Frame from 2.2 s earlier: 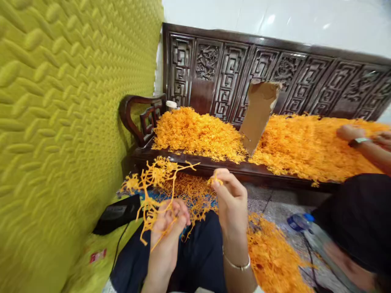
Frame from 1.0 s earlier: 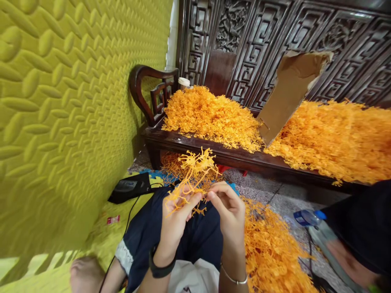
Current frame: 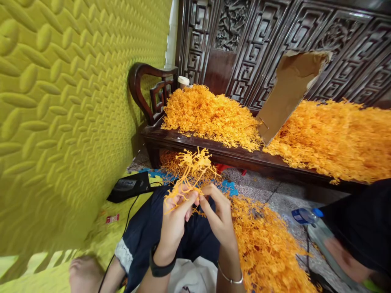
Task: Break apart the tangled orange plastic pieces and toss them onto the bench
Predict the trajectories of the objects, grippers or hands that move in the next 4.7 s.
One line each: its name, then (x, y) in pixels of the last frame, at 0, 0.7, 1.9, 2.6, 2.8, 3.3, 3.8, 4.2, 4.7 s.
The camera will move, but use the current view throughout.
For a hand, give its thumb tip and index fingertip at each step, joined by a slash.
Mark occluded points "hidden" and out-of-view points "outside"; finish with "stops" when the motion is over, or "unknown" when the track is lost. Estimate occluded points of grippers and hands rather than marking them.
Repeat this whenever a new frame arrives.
orange plastic branching sprig: (192, 174) (191, 174) (189, 171) (191, 175) (194, 176) (207, 191) (207, 199) (219, 222) (189, 202)
left hand: (197, 192)/(193, 195) (195, 197)/(192, 196) (185, 175)/(198, 180) (187, 175)/(198, 191) (189, 178)/(193, 198) (203, 197)/(201, 216) (202, 205)/(197, 223) (216, 230)/(206, 247) (183, 207)/(181, 225)
right hand: (201, 199)/(199, 206) (199, 199)/(203, 209) (278, 192)/(293, 195) (205, 167)/(202, 165) (211, 169)/(212, 169) (230, 181)/(230, 181) (233, 185)/(231, 185) (263, 197)/(264, 199) unknown

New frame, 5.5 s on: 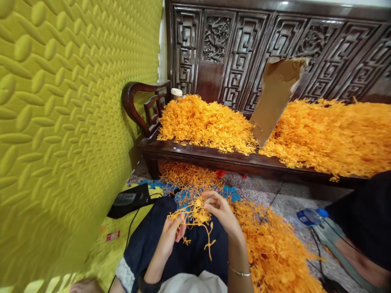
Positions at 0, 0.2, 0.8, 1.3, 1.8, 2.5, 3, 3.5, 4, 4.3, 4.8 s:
orange plastic branching sprig: (195, 216) (195, 214) (220, 243) (180, 209) (192, 210) (197, 218) (204, 220) (195, 233) (192, 214) (193, 209) (191, 208)
left hand: (184, 213)/(181, 235) (184, 212)/(184, 232) (206, 243)/(196, 262) (172, 214)/(175, 232) (181, 212)/(178, 234) (191, 222)/(182, 239) (201, 227)/(189, 253) (190, 233)/(178, 260) (183, 213)/(176, 238) (184, 211)/(178, 235) (182, 211)/(182, 233)
right hand: (203, 206)/(201, 198) (207, 211)/(206, 202) (251, 197)/(254, 201) (254, 143)/(264, 136) (207, 195)/(203, 189) (201, 215)/(204, 209) (221, 198)/(222, 204) (374, 227)/(374, 236) (230, 156)/(235, 145) (215, 181)/(211, 177) (202, 205)/(201, 207)

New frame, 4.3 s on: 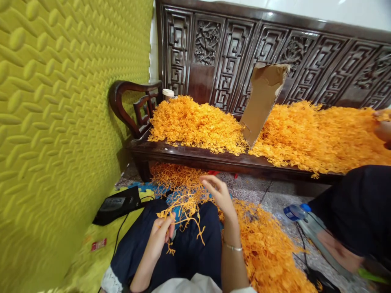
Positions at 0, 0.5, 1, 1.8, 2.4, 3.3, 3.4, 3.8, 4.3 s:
orange plastic branching sprig: (183, 212) (181, 210) (197, 217) (184, 217) (193, 222) (185, 216) (185, 216) (181, 213) (180, 213)
left hand: (174, 213)/(168, 239) (173, 213)/(173, 236) (196, 227)/(186, 253) (178, 219)/(171, 244) (187, 222)/(179, 250) unknown
right hand: (205, 182)/(202, 178) (192, 206)/(192, 209) (220, 193)/(221, 197) (211, 165)/(210, 162) (210, 194)/(209, 195) (275, 205)/(278, 210) (301, 208)/(304, 216) (221, 154)/(226, 144) (177, 209)/(176, 202)

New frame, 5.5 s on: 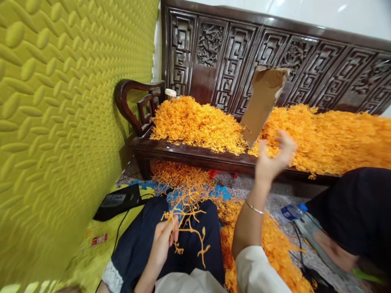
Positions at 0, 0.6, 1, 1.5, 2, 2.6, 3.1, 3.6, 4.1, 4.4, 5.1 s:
orange plastic branching sprig: (186, 220) (182, 203) (180, 192) (185, 197) (181, 208) (198, 238) (203, 238) (195, 209) (188, 186) (189, 185) (171, 175)
left hand: (179, 215)/(175, 242) (176, 201)/(175, 222) (181, 202)/(176, 194) (181, 205)/(182, 187) (191, 214)/(180, 188) (202, 221)/(191, 235) (207, 220)/(195, 232) unknown

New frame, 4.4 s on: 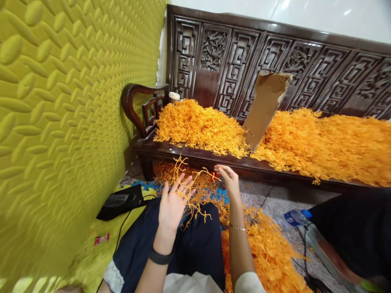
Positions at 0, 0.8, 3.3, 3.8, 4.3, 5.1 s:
orange plastic branching sprig: (191, 187) (173, 177) (178, 205) stops
left hand: (168, 180)/(183, 174) (153, 185)/(169, 173) (200, 218)/(195, 232) (215, 206)/(211, 214) (237, 195)/(231, 204) (223, 184)/(215, 196)
right hand: (220, 169)/(217, 167) (236, 197)/(231, 187) unknown

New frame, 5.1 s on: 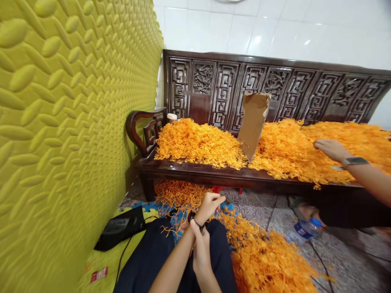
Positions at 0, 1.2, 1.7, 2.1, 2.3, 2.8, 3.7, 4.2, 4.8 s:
orange plastic leafy sprig: hidden hidden hidden (233, 224) (237, 230) (289, 212) (257, 194) (211, 229) (201, 242)

